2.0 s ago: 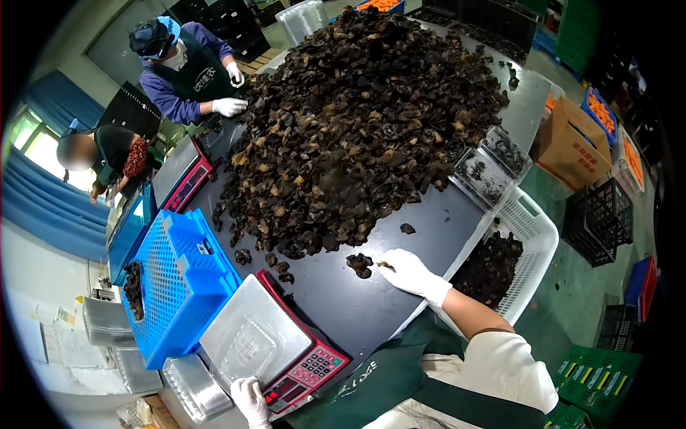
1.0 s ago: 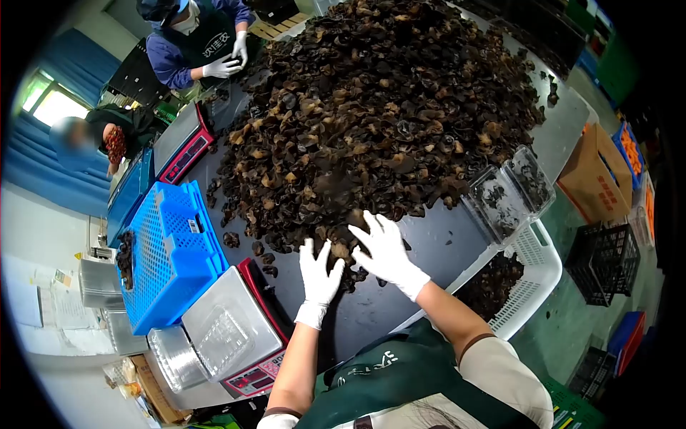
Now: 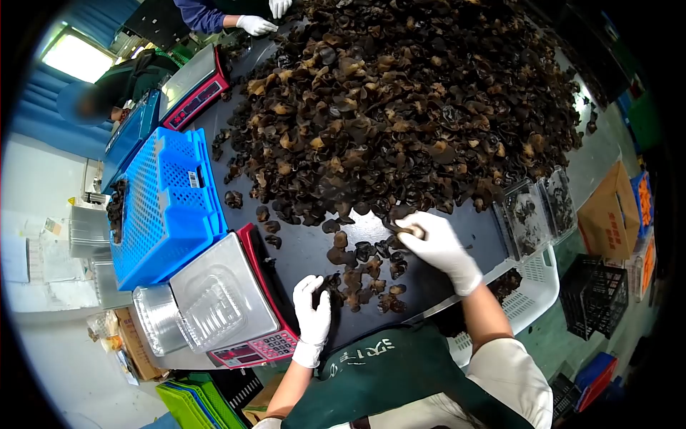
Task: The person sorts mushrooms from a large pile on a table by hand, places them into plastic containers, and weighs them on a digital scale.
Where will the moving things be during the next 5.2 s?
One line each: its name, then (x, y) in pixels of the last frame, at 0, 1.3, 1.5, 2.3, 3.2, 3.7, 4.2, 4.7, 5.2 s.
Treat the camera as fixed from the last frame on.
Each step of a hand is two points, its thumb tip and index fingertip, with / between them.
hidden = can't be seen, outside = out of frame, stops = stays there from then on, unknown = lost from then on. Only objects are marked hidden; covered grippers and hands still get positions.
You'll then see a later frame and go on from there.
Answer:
handful of dark wood ear mushrooms: (364, 281) (381, 281) (374, 283) (371, 291) (369, 292) (369, 292) (370, 291) (360, 293) (357, 297)
left hand: (325, 295)/(321, 281) (372, 289)/(371, 278) (359, 285)/(352, 277) (358, 288)/(362, 278) (317, 219)/(308, 212) (332, 281)/(331, 279) (337, 284)/(345, 265) (343, 340)/(335, 322) (333, 295)/(324, 284)
right hand: (404, 239)/(403, 229) (410, 269)/(406, 261) (398, 268)/(397, 263) (389, 285)/(378, 271) (386, 229)/(381, 220) (388, 255)/(384, 241) (385, 257)/(374, 251) (384, 284)/(381, 273) (378, 297)/(384, 295)

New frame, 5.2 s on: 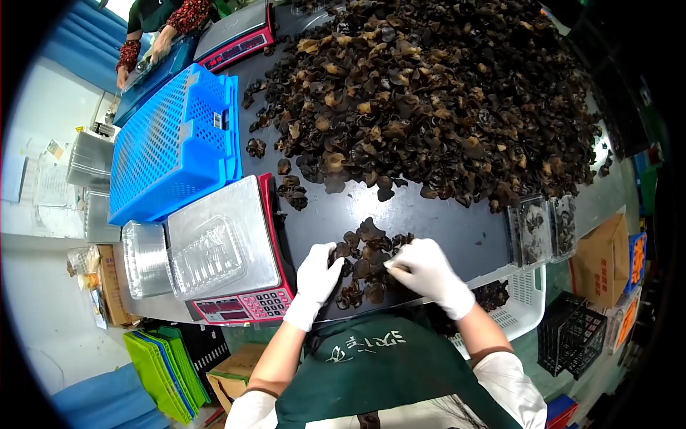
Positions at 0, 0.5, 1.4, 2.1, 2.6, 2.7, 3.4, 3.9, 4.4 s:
handful of dark wood ear mushrooms: (368, 266) (368, 264) (364, 273) (379, 269) (370, 296) (369, 294) (367, 275) (401, 233) (369, 232)
small handful of dark wood ear mushrooms: hidden hidden hidden hidden hidden hidden hidden (312, 276) (185, 260)
left hand: (341, 261)/(334, 249) (352, 270)/(350, 258) (338, 240)/(337, 231) (371, 237)/(370, 214) (370, 310)/(365, 265) (371, 307)/(365, 266) (368, 279)/(368, 264) (318, 281)/(310, 268) (195, 264)/(185, 251)
right hand: (391, 268)/(398, 268) (410, 258)/(403, 252) (365, 257)/(364, 254) (399, 252)/(403, 223) (376, 310)/(370, 264) (375, 308)/(367, 265) (376, 283)/(368, 269) (395, 233)/(401, 220) (373, 216)/(365, 209)

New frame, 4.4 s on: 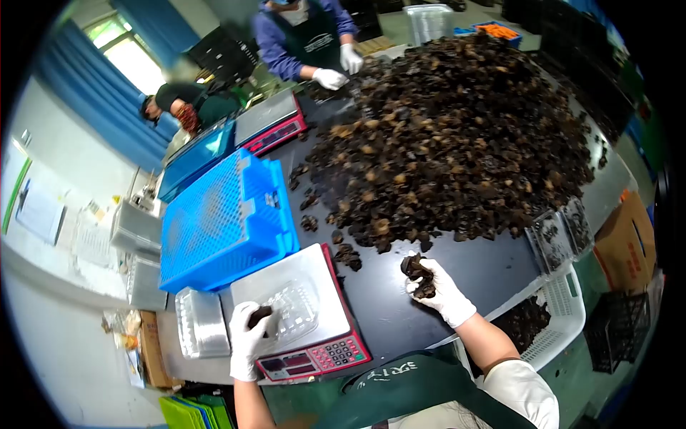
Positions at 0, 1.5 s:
handful of dark wood ear mushrooms: (418, 276) (288, 310)
left hand: (268, 320)/(258, 309) (284, 325)/(256, 302)
right hand: (421, 260)/(414, 256) (423, 310)/(422, 282)

